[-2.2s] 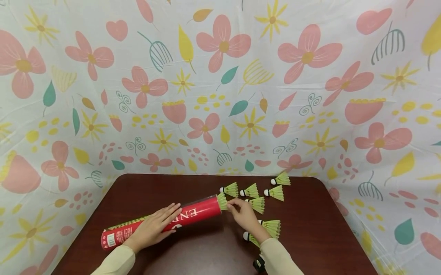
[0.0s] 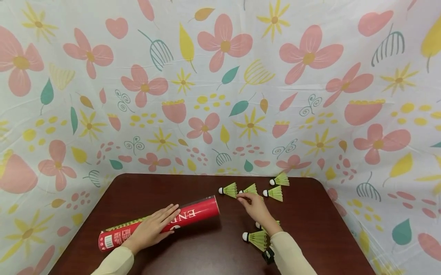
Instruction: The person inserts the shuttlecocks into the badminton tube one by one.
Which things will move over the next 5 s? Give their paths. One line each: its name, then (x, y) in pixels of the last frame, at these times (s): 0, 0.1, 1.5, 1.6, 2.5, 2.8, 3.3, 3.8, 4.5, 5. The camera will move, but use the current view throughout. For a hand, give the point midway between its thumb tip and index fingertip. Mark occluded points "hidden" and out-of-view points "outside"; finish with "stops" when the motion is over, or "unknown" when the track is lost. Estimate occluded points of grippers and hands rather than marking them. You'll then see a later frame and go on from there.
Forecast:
yellow shuttlecock: (255, 204) (255, 204) (253, 203) (251, 203) (244, 197) (239, 196) (230, 196) (226, 198) (223, 200) hidden
right hand: (244, 198) (252, 194) (267, 205) (267, 205) (259, 201) (254, 200) (246, 201) (239, 204) (233, 206) (229, 207)

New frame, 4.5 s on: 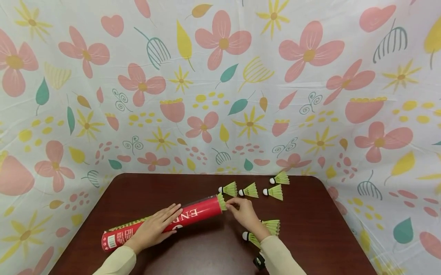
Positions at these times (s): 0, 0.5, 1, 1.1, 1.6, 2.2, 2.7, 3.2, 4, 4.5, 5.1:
yellow shuttlecock: (271, 227) (271, 227) (271, 227) (271, 227) (271, 227) (271, 227) (271, 227) (270, 226) (259, 214) (250, 205) (238, 202)
right hand: (232, 205) (229, 207) (230, 209) (231, 210) (253, 206) (284, 207) (285, 221) (283, 223) (275, 213) (265, 206) (252, 203)

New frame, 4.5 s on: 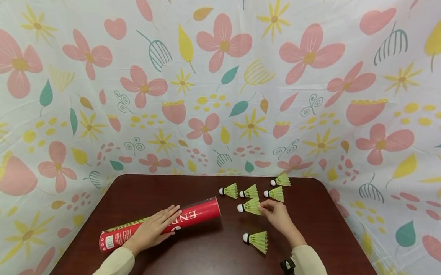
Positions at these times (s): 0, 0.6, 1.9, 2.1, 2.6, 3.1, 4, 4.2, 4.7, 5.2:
yellow shuttlecock: (250, 206) (237, 203) (225, 207) (224, 207) hidden hidden hidden hidden hidden hidden
right hand: (266, 208) (252, 205) (235, 209) (234, 208) (231, 210) (231, 212) (231, 212) (236, 209) (266, 209) (278, 225)

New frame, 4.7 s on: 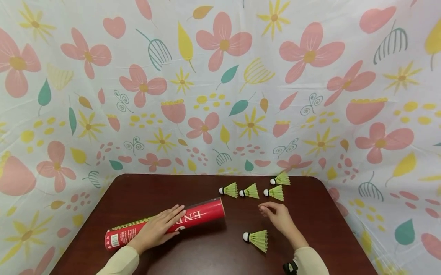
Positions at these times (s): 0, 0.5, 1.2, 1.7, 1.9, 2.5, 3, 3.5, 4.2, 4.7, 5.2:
yellow shuttlecock: (257, 240) (257, 240) (256, 236) (253, 225) (252, 220) (245, 207) (235, 203) (231, 205) (230, 206) (227, 206) hidden
right hand: (266, 208) (278, 224) (269, 228) (269, 224) (268, 221) (261, 209) (251, 207) (244, 209) (241, 210) (237, 210) (234, 211)

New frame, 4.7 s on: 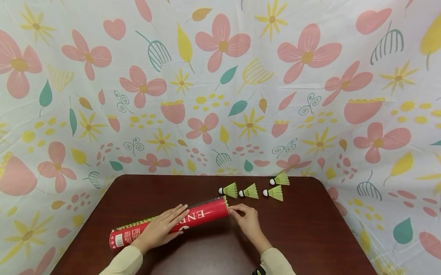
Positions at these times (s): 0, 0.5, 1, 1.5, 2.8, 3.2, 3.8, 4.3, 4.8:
right hand: (236, 210) (233, 211) (233, 214) (236, 208) (241, 195) (240, 197) (241, 195) (244, 194) (247, 198)

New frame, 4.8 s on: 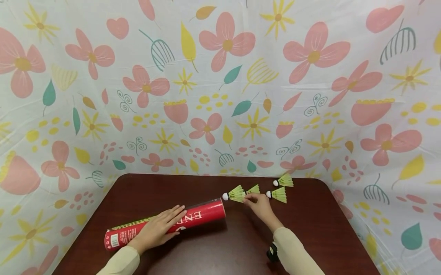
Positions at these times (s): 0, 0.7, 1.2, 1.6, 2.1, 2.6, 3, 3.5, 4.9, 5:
yellow shuttlecock: (235, 194) (234, 201) (230, 202) (229, 204) (226, 205) hidden hidden hidden hidden hidden
yellow shuttlecock: (254, 190) (254, 190) (254, 190) (254, 190) (254, 190) (254, 190) (254, 190) (251, 192) (244, 198) (243, 199)
right hand: (250, 200) (249, 207) (243, 209) (241, 211) (236, 210) (232, 211) (235, 212) (258, 193) (258, 201) (258, 202)

